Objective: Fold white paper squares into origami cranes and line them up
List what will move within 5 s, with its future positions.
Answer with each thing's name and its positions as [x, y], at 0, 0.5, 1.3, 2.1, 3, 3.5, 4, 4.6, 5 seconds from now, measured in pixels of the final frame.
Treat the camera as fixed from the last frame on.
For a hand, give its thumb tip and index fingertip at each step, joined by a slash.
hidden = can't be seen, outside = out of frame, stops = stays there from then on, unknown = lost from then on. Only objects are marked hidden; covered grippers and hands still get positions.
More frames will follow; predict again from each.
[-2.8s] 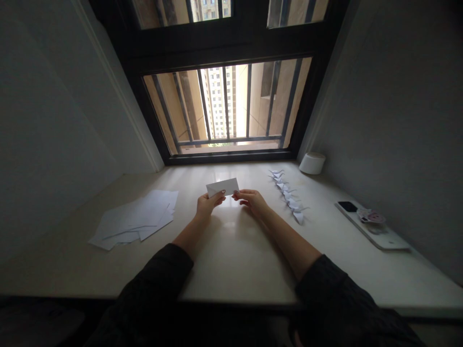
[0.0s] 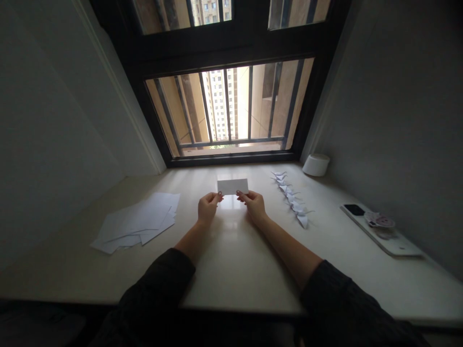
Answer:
white origami paper square: [232, 187] [231, 190] [225, 196] [227, 197] [231, 189] stops
left hand: [221, 192]/[223, 198] [220, 188]/[227, 191] [227, 196]/[221, 187] [219, 190]/[219, 184] [225, 194]/[225, 193] stops
right hand: [239, 191]/[238, 195] [238, 194]/[236, 191] [230, 202]/[231, 191] [242, 200]/[232, 194] [240, 191]/[238, 195] [238, 193]/[241, 186] [238, 192]/[237, 193] stops

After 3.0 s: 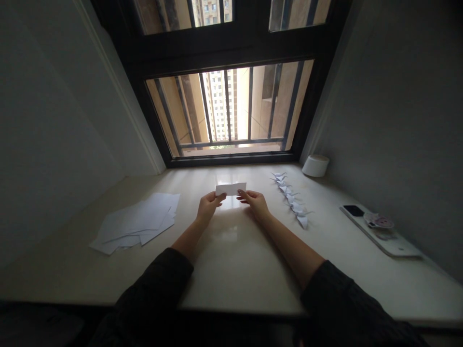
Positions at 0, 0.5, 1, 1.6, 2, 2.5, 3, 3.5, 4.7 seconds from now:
right hand: [240, 191]/[238, 195] [238, 194]/[241, 187] [239, 192]/[237, 194] [240, 191]/[238, 194] [240, 191]/[238, 194] [243, 190]/[242, 193] [237, 192]/[237, 197] stops

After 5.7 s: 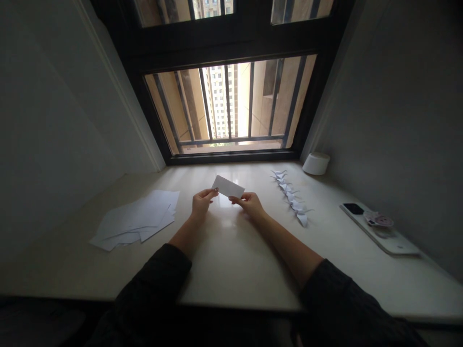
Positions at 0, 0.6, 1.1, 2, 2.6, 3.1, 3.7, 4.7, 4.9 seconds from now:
left hand: [219, 189]/[218, 191] [223, 192]/[222, 195] [219, 190]/[221, 196] [219, 190]/[213, 181] [220, 190]/[217, 194] [220, 190]/[221, 195] stops
right hand: [231, 198]/[233, 203] [241, 189]/[241, 195] [239, 190]/[239, 196] [238, 191]/[238, 195] [237, 191]/[239, 188] [233, 200]/[241, 179] [239, 190]/[238, 194] [240, 189]/[242, 182] [242, 188]/[245, 181]

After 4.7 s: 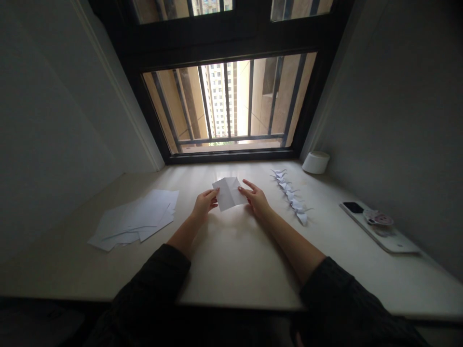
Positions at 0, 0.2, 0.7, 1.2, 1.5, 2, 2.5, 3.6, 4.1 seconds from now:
left hand: [221, 189]/[220, 193] [220, 190]/[220, 194] [226, 194]/[229, 201] [221, 189]/[221, 190] [222, 191]/[222, 190] [221, 190]/[222, 191] [222, 193]/[217, 185] [229, 196]/[226, 189] [227, 194]/[228, 191]
right hand: [240, 188]/[242, 181] [242, 187]/[245, 180] [243, 186]/[242, 183] [239, 189]/[239, 183] [236, 193]/[239, 183] [233, 196]/[237, 182] [235, 193]/[239, 180] [232, 196]/[234, 188] [229, 196]/[231, 189]

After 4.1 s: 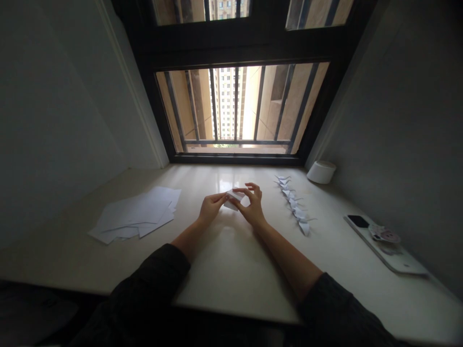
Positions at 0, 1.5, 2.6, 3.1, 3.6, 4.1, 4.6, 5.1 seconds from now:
left hand: [229, 197]/[231, 194] [233, 200]/[233, 195] [232, 202]/[232, 195] [229, 199]/[229, 193] [230, 199]/[231, 196] [229, 198]/[228, 194] [233, 203]/[232, 199] [232, 205]/[231, 209]
right hand: [232, 199]/[234, 192] [238, 195]/[238, 191] [237, 196]/[237, 192] [232, 201]/[236, 188] [233, 202]/[234, 195] [238, 198]/[237, 191] [242, 195]/[243, 191] [239, 195]/[243, 185]

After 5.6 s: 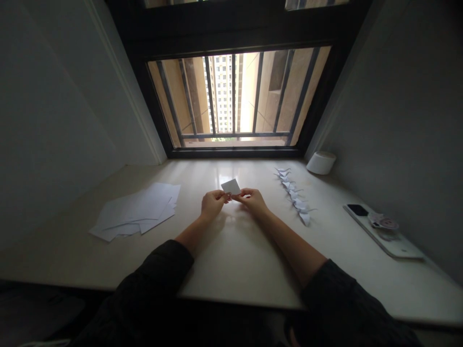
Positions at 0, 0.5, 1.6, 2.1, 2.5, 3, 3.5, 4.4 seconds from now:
white origami paper square: [231, 188] [229, 187] [235, 198] [236, 200] [235, 199] [238, 199] [233, 192] [229, 189]
right hand: [232, 196]/[235, 197] [236, 193]/[234, 194] [233, 193]/[233, 194] [234, 193]/[237, 197] [236, 193]/[234, 194] [238, 190]/[237, 190] [236, 192]/[236, 183] [233, 196]/[233, 184]

